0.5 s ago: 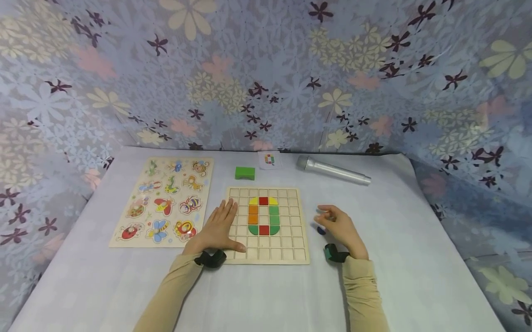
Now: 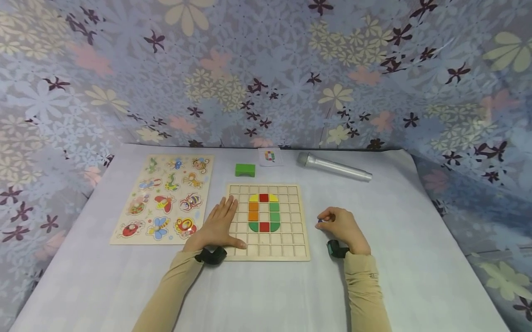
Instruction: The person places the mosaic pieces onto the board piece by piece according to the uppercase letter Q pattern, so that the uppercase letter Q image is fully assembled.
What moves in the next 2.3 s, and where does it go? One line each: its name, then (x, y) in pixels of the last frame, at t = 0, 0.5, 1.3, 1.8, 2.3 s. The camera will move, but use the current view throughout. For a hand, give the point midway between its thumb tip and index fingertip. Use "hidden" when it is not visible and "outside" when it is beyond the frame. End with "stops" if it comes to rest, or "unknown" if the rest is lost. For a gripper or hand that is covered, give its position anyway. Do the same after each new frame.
blue semicircle mosaic piece: (320, 220) (323, 215) (327, 207) (293, 226) (276, 239)
right hand: (323, 221) (326, 211) (332, 203) (299, 222) (281, 234)

